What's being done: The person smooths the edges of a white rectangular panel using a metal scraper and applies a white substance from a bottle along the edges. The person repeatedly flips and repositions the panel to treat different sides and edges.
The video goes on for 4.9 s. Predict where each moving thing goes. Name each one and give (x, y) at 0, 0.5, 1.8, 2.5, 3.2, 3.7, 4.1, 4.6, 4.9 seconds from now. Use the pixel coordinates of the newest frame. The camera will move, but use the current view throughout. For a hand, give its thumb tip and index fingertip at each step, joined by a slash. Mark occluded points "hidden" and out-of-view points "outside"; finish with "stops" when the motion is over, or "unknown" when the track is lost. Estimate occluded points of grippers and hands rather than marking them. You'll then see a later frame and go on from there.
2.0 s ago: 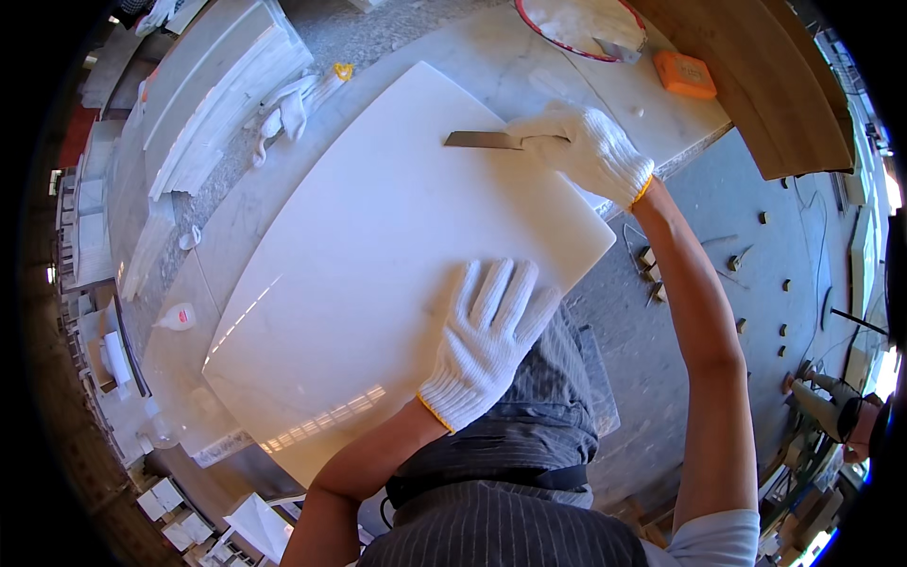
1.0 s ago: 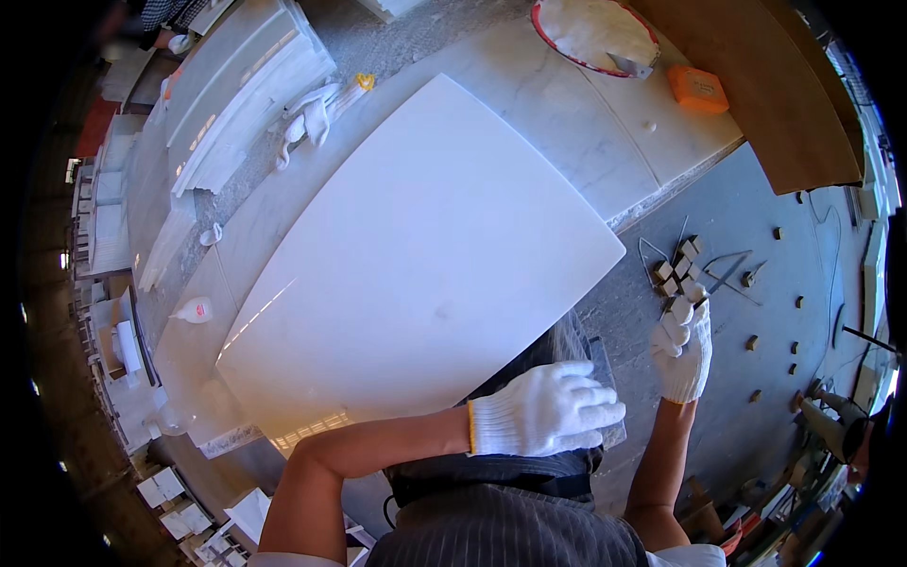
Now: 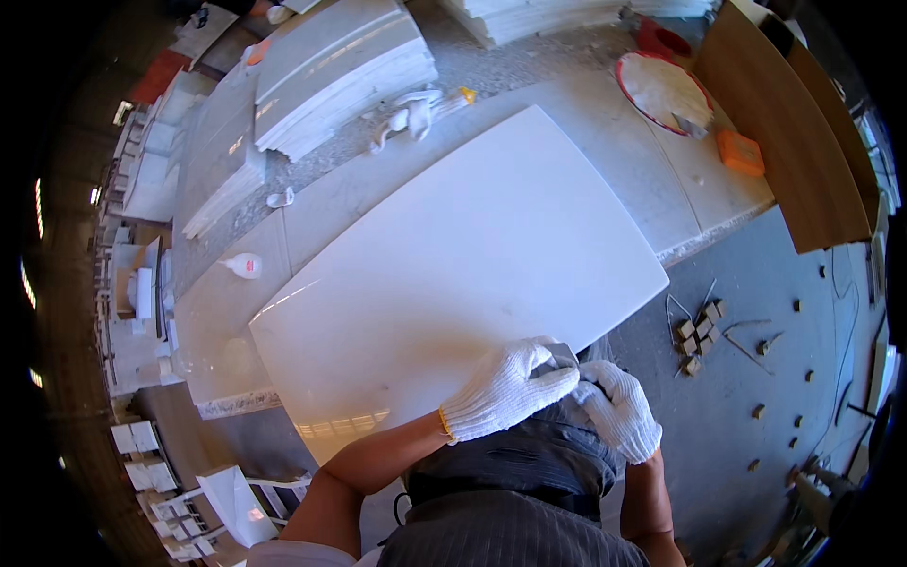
metal scraper blade: (563, 356) (581, 339) (466, 342) (475, 400) (532, 393) (513, 397) (495, 388) (589, 374) (593, 366)
small white squeeze bottle with red label: (244, 265) (244, 265) (244, 265) (244, 265) (244, 265) (242, 260) (339, 193) (668, 182) (665, 181)
left hand: (570, 375)/(561, 363) (509, 334)/(508, 298) (390, 397)/(379, 378) (485, 429)/(480, 416) (354, 353)/(365, 355) (257, 257)/(247, 260) (361, 198)/(355, 187) (665, 195)/(658, 168) (656, 199)/(648, 167)
right hand: (579, 388)/(570, 379) (582, 370)/(575, 364) (480, 386)/(487, 324) (508, 429)/(493, 377) (528, 414)/(522, 408) (514, 417)/(512, 409) (514, 413)/(509, 397) (593, 405)/(589, 391) (601, 396)/(593, 383)

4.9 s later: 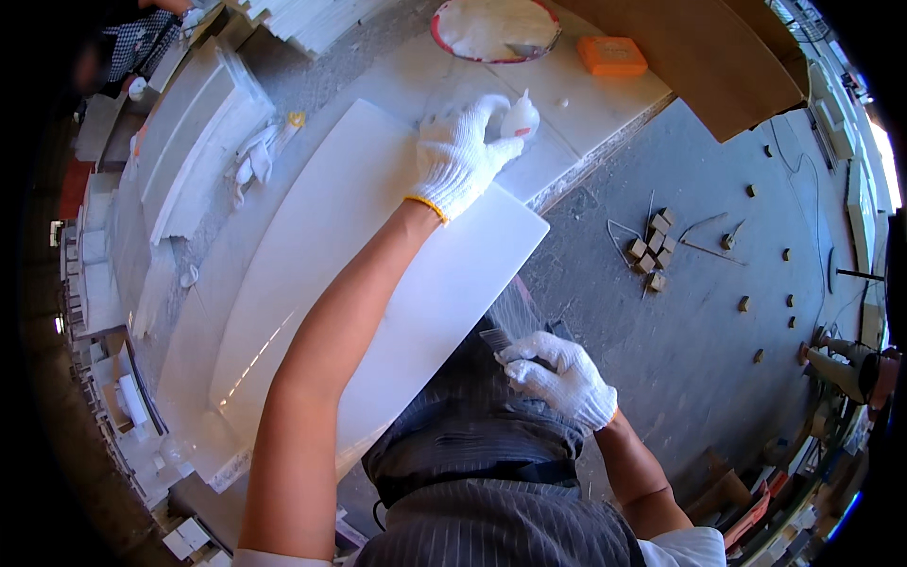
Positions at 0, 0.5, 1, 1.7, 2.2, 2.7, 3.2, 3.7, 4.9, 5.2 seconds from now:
white rectangular marble panel: (371, 276) (371, 276) (371, 276) (370, 285) (377, 270) (376, 275) (363, 272) (341, 265) (233, 253) (245, 237)
metal scraper blade: (497, 342) (540, 350) (533, 324) (488, 299) (454, 296) (446, 318) (424, 329) (397, 314) (183, 66) (120, 33)
left hand: (518, 142)/(501, 111) (369, 408)/(336, 365) (273, 467)/(248, 462) (290, 461)/(300, 450) (298, 455)/(300, 444) (259, 438)/(235, 440) (239, 267)/(246, 275) (219, 264)/(227, 272) (98, 363)/(124, 359) (142, 404)/(157, 371)
right hand: (514, 371)/(506, 358) (536, 369)/(520, 366) (528, 352)/(509, 352) (485, 340)/(478, 328) (449, 326)/(444, 321) (445, 337)/(439, 330) (430, 350)/(429, 338) (406, 337)/(403, 335) (185, 113)/(196, 118) (111, 63)/(142, 63)

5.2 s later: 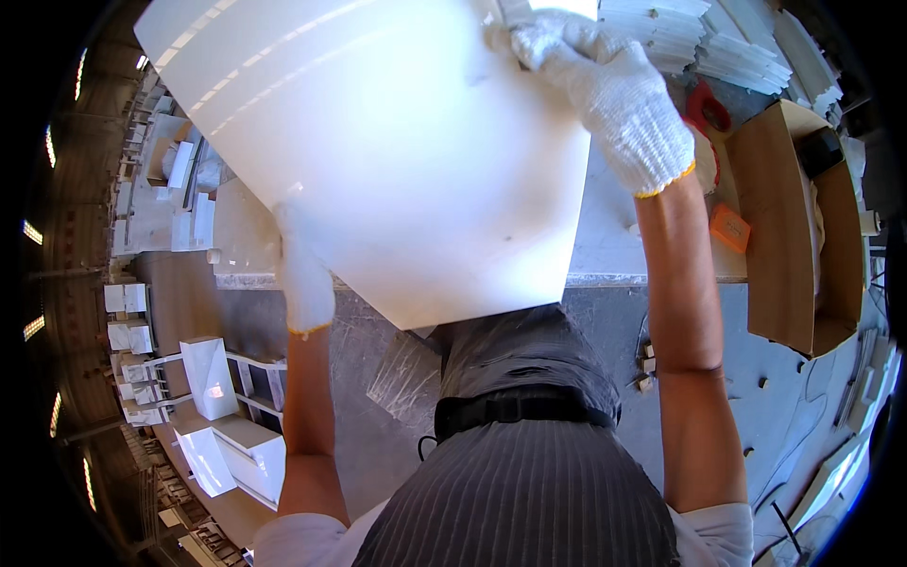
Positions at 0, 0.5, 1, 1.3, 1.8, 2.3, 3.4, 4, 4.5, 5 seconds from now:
white rectangular marble panel: (418, 142) (408, 133) (437, 145) (468, 137) (489, 134) (468, 157) (445, 144) (461, 134) (474, 156) (471, 156)
metal scraper blade: (516, 14) (449, 73) (492, 111) (535, 110) (576, 101) (535, 121) hidden (712, 143) (689, 165) (677, 165)
left hand: (279, 210)/(299, 192) (361, 260)/(381, 244) (388, 249)/(409, 248) (398, 244)/(419, 245) (419, 237)/(439, 240) (406, 252)/(426, 254) (374, 99)/(335, 117) (349, 87)/(330, 115) (331, 65)/(332, 97) (326, 64)/(328, 92)
right hand: (510, 47)/(511, 50) (476, 106)/(477, 98) (506, 131)/(507, 125) (539, 131)/(540, 128) (581, 129)/(578, 129) (547, 146)/(544, 142) (537, 218)/(524, 193) (693, 160)/(686, 158) (702, 185)/(700, 179) (690, 175)/(688, 172)

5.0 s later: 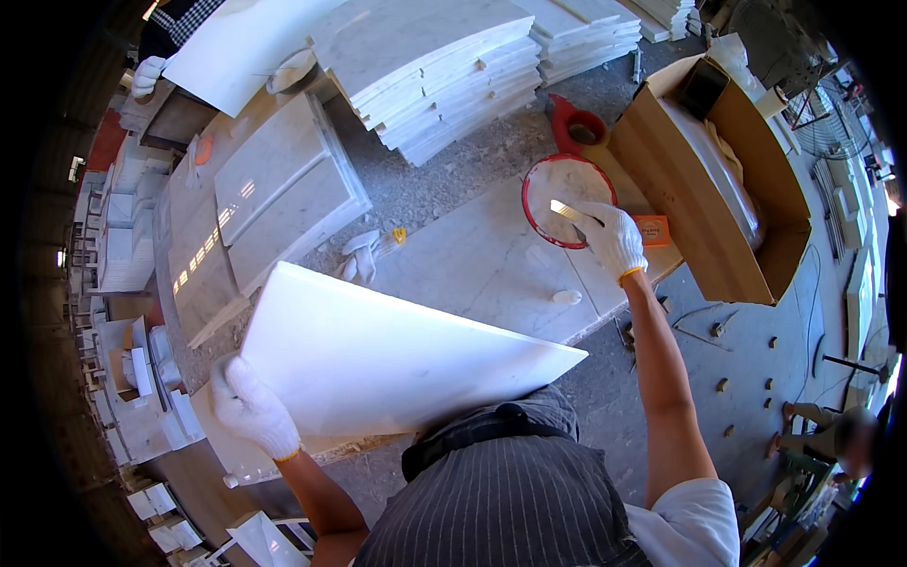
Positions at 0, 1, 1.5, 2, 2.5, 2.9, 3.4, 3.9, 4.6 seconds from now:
white rectangular marble panel: (383, 357) (369, 349) (364, 347) (365, 344) (366, 344) (364, 345) stops
metal scraper blade: (568, 213) (373, 195) (336, 210) (330, 210) (331, 209) (327, 211) (323, 210) (316, 212) (294, 239)
left hand: (227, 357)/(241, 361) (246, 331)/(249, 340) (249, 323)/(253, 342) (248, 324)/(248, 334) (249, 323)/(248, 333) (248, 323)/(248, 335) (248, 322)/(252, 339) (248, 324)/(248, 334) (253, 323)/(255, 343)
right hand: (584, 218)/(581, 211) (432, 191)/(414, 169) (387, 205)/(373, 186) (376, 203)/(365, 179) (376, 201)/(367, 176) (375, 204)/(363, 176) (376, 205)/(368, 174) (372, 199)/(362, 170) (300, 183)/(304, 196)

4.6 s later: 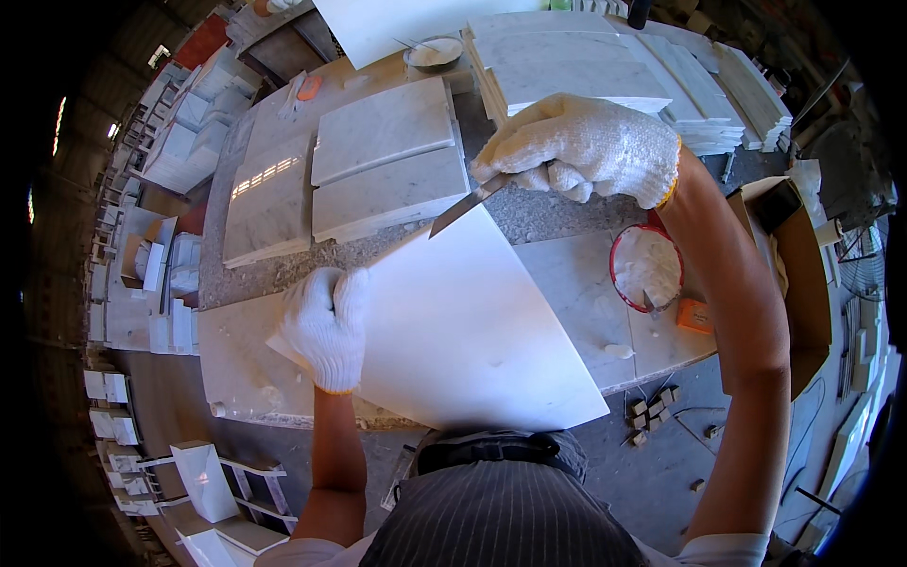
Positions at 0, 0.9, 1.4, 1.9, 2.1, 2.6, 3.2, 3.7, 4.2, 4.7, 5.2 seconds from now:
white rectangular marble panel: (458, 326) (461, 328) (452, 325) (434, 328) (437, 335) (483, 359) (479, 341) (457, 376) (499, 399) (468, 406) (486, 407)
metal scraper blade: (465, 207) (621, 192) (492, 374) (486, 357) (496, 359) (555, 373) (558, 372) (533, 422) (534, 435) (508, 444) (517, 430)
left hand: (361, 266)/(344, 288) (354, 267)/(339, 278) (350, 271)/(338, 276) (329, 383)/(319, 368) (360, 386)/(363, 378) (373, 399)/(371, 390) (348, 386)/(347, 377) (337, 405)/(332, 394) (446, 421)/(386, 370) (395, 415)/(337, 406) (438, 403)/(353, 399)
right hand: (501, 162)/(486, 174) (649, 225)/(625, 215) (529, 362)/(525, 347) (524, 353)/(513, 337) (533, 359)/(521, 346) (574, 388)/(573, 376) (573, 382)/(574, 366) (558, 408)/(557, 396) (560, 419)/(560, 409) (538, 425)/(540, 415) (548, 417)/(546, 409)

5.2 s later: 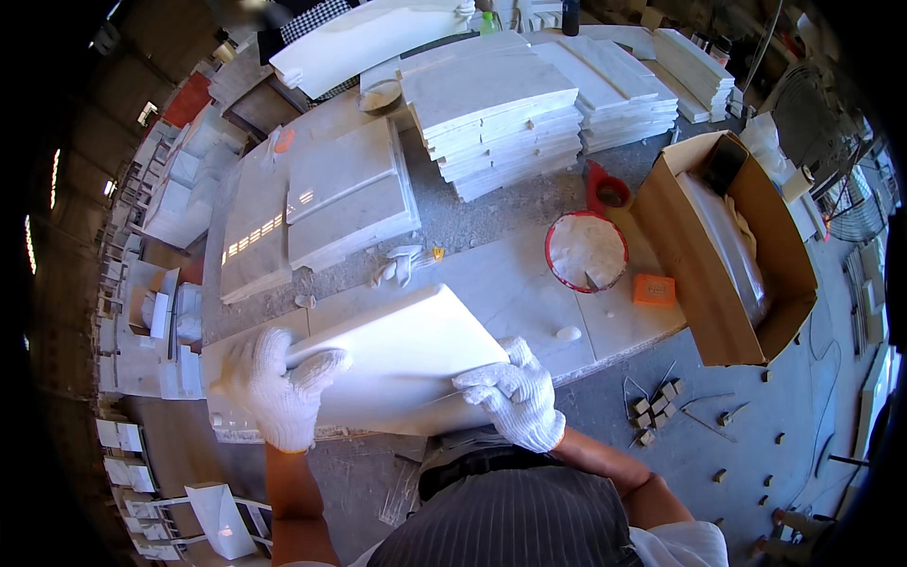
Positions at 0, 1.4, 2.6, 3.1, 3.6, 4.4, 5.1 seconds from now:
white rectangular marble panel: (397, 366) (413, 357) stops
metal scraper blade: (441, 397) (586, 256) (475, 217) (476, 230) (477, 229) (478, 232) (468, 217)
left hand: (344, 351)/(288, 352) (329, 338)/(280, 339) (351, 319)/(299, 319) (358, 327)/(299, 324) stops
right hand: (473, 386)/(464, 375) (599, 262)/(599, 254) (538, 202)/(516, 188) (532, 215)/(513, 195) (534, 222)/(514, 194) (541, 227)/(517, 193) (530, 199)/(508, 182)

